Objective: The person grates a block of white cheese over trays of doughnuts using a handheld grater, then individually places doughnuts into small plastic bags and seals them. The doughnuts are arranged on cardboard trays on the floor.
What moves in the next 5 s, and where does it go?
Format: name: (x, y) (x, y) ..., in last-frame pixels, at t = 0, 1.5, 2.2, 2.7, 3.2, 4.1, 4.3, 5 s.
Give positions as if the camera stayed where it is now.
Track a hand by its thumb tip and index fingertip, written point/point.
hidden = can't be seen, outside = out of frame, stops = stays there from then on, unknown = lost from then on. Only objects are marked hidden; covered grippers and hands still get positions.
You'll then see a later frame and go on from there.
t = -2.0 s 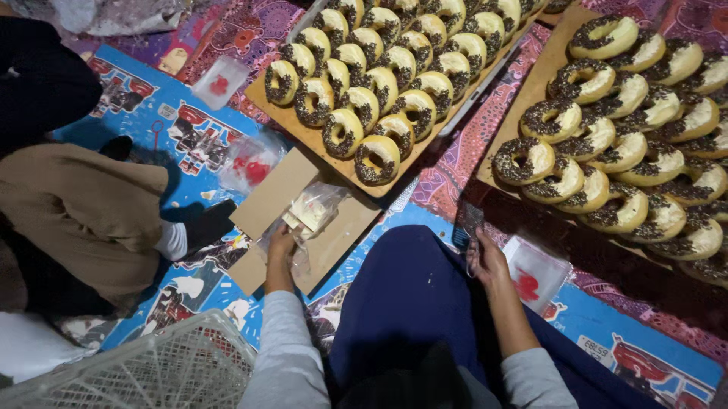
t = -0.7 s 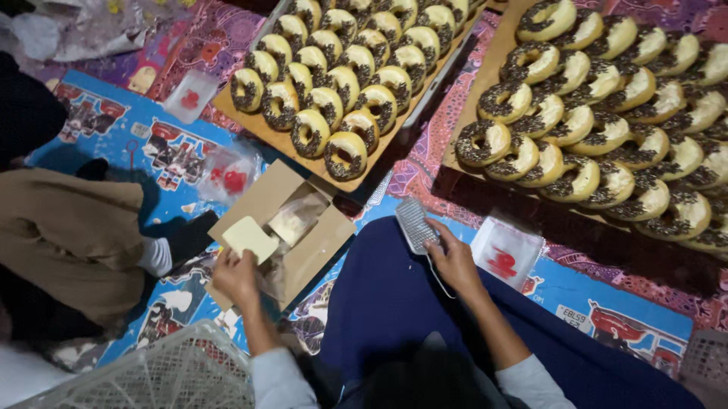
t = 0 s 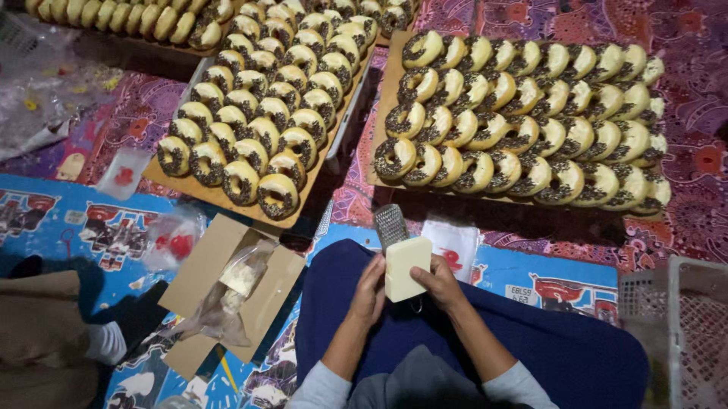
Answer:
block of white cheese: (407, 268) (413, 156) (414, 153) (436, 141) (444, 169) (463, 147) (466, 161) (463, 164)
handheld metal grater: (391, 228) (410, 172) (408, 183) (412, 211) (434, 180) (445, 209) (453, 185) (456, 202)
left hand: (380, 262)/(387, 246) (420, 192)/(421, 195) (421, 201)/(420, 203) (414, 236)/(419, 235) (444, 201)/(445, 203) (448, 233)/(452, 241) (461, 206)/(465, 209) (464, 226)/(465, 234)
right hand: (412, 268)/(403, 260) (412, 158)/(420, 118) (413, 155)/(419, 125) (432, 140)/(446, 105) (442, 168)/(451, 135) (457, 147)/(474, 114) (463, 160)/(477, 126) (465, 160)/(474, 136)

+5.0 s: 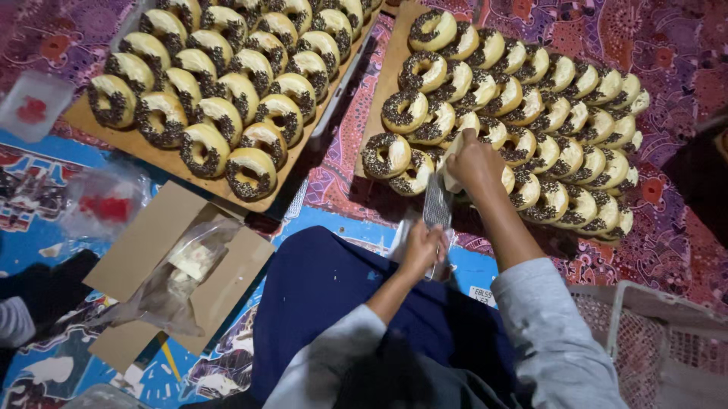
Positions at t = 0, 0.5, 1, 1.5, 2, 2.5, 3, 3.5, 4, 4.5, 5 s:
block of white cheese: (453, 162) (494, 145) (483, 174) (490, 173) (512, 176) (503, 173) (526, 164) (536, 184) (527, 180) (557, 192) (540, 192)
handheld metal grater: (438, 200) (434, 205) (465, 187) (455, 227) (481, 192) (481, 192) (483, 222) (513, 188) (506, 213) (527, 205) (523, 208)
left hand: (443, 226)/(441, 234) (432, 230)/(432, 233) (471, 211)/(472, 216) (451, 248)/(451, 256) (481, 215)/(482, 221) (487, 211)/(486, 216) (480, 245)/(482, 251) (517, 208)/(518, 214) (507, 239)/(506, 243) (528, 225)/(529, 230) (529, 230)/(527, 233)
right hand: (457, 160)/(468, 135) (493, 143)/(516, 115) (484, 170)/(503, 146) (487, 163)/(510, 140) (512, 174)/(532, 151) (503, 165)/(521, 151) (523, 160)/(544, 136) (537, 177)/(553, 160) (532, 174)/(546, 162) (559, 186)/(576, 167) (548, 181)/(561, 172)

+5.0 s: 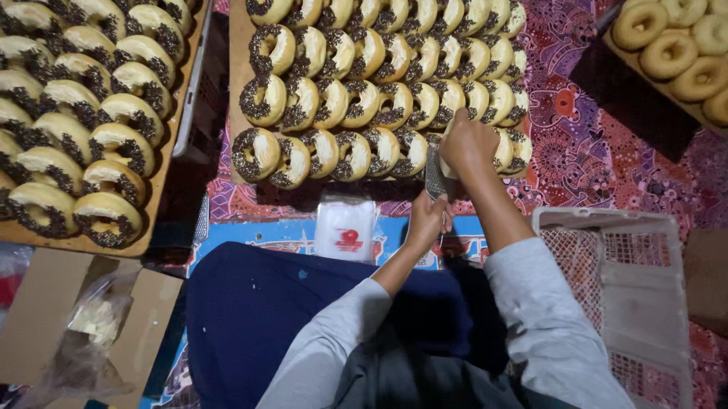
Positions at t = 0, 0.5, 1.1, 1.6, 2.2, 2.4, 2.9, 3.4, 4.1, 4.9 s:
block of white cheese: (449, 150) (497, 138) (479, 148) (516, 143) (499, 148) (505, 148) (543, 153) (524, 151) (572, 127) (278, 94)
handheld metal grater: (435, 173) (456, 180) (463, 171) (478, 193) (482, 167) (487, 185) (511, 172) (509, 169) (462, 200) (278, 109)
left hand: (445, 195)/(445, 198) (458, 204)/(460, 210) (472, 191)/(473, 193) (481, 217)/(481, 221) (492, 189)/(492, 193) (489, 210)/(485, 216) (513, 193)/(511, 200) (514, 190)/(513, 192) (456, 230)/(458, 228) (293, 129)/(301, 138)
right hand: (453, 137)/(465, 123) (496, 127)/(515, 104) (481, 138)/(493, 121) (517, 135)/(533, 112) (502, 137)/(514, 121) (506, 135)/(520, 118) (542, 144)/(556, 128) (526, 138)/(540, 126) (589, 120)/(580, 108) (268, 89)/(273, 62)

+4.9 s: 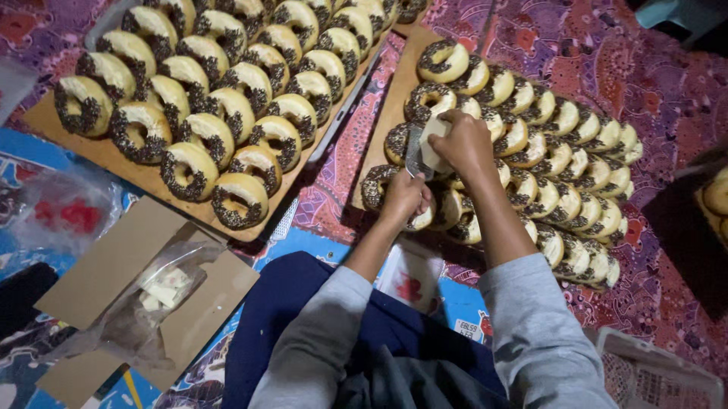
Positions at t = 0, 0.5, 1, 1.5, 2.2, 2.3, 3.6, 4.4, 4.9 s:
block of white cheese: (436, 143) (429, 140) (463, 146) (454, 150) (493, 161) (489, 166) (515, 176) (545, 172) (531, 180)
handheld metal grater: (415, 151) (415, 162) (437, 170) (443, 172) (468, 175) (467, 173) (493, 179) (508, 202) (513, 189)
left hand: (422, 172)/(425, 183) (422, 182)/(423, 193) (438, 191)/(441, 204) (448, 189)/(448, 207) (470, 195)/(472, 207) (473, 192)/(474, 207) (501, 199)/(501, 217) (507, 220)/(508, 236) (522, 211)/(523, 220)
right hand: (431, 137)/(443, 115) (432, 128)/(438, 116) (461, 140)/(473, 119) (456, 141)/(466, 129) (494, 153)/(503, 136) (491, 158)/(499, 143) (520, 165)/(527, 155) (554, 163)/(556, 157) (535, 171)/(543, 161)

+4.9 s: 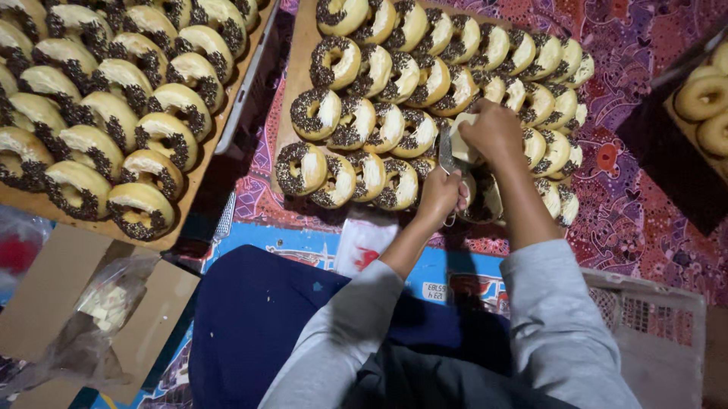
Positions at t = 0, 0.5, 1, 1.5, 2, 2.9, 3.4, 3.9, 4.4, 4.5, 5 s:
block of white cheese: (463, 137) (479, 131) (499, 150) (489, 137) (533, 145) (529, 141) (533, 157) (526, 149) (562, 158) (551, 162) (541, 156)
handheld metal grater: (446, 150) (455, 178) (476, 156) (477, 166) (496, 160) (488, 186) (510, 159) (508, 178) (527, 169) (528, 165) (527, 176)
left hand: (458, 172)/(460, 183) (456, 201)/(458, 213) (484, 177)/(486, 188) (480, 188)/(480, 196) (497, 182)/(501, 193) (487, 209)/(489, 219) (516, 179)/(518, 189) (509, 202)/(506, 213) (527, 190)/(527, 208) (533, 187)/(534, 203) (530, 200)/(528, 209)
right hand: (464, 127)/(474, 113) (481, 123)/(489, 114) (500, 142)/(509, 129) (491, 125)/(498, 112) (532, 135)/(542, 120) (535, 133)/(538, 129) (536, 147)/(546, 132) (528, 137)/(537, 123) (563, 150)/(573, 137) (558, 153)/(562, 144) (546, 146)/(554, 136)

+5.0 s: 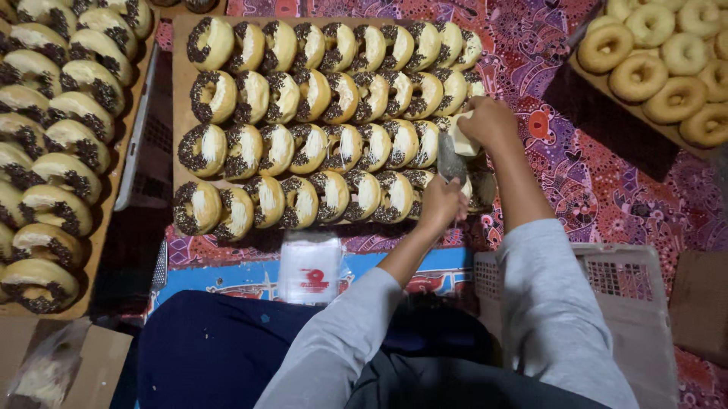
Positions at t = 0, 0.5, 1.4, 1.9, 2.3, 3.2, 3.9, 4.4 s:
block of white cheese: (462, 134) (502, 131) (475, 132) (512, 101) (489, 75) (238, 119) (241, 125) (265, 117)
handheld metal grater: (449, 158) (470, 158) (465, 142) (465, 167) (400, 173) (241, 137) (245, 141) (227, 171)
left hand: (457, 181)/(459, 191) (474, 179)/(476, 199) (475, 160)/(476, 171) (459, 189)/(460, 210) (387, 212)/(393, 230) (247, 157)/(254, 165) (258, 168)/(259, 178) (230, 196)/(241, 202)
right hand: (463, 123)/(470, 110) (502, 120)/(508, 112) (478, 121)/(484, 110) (520, 88)/(515, 82) (512, 68)/(493, 62) (232, 122)/(247, 94) (241, 127)/(251, 109) (256, 114)/(274, 97)

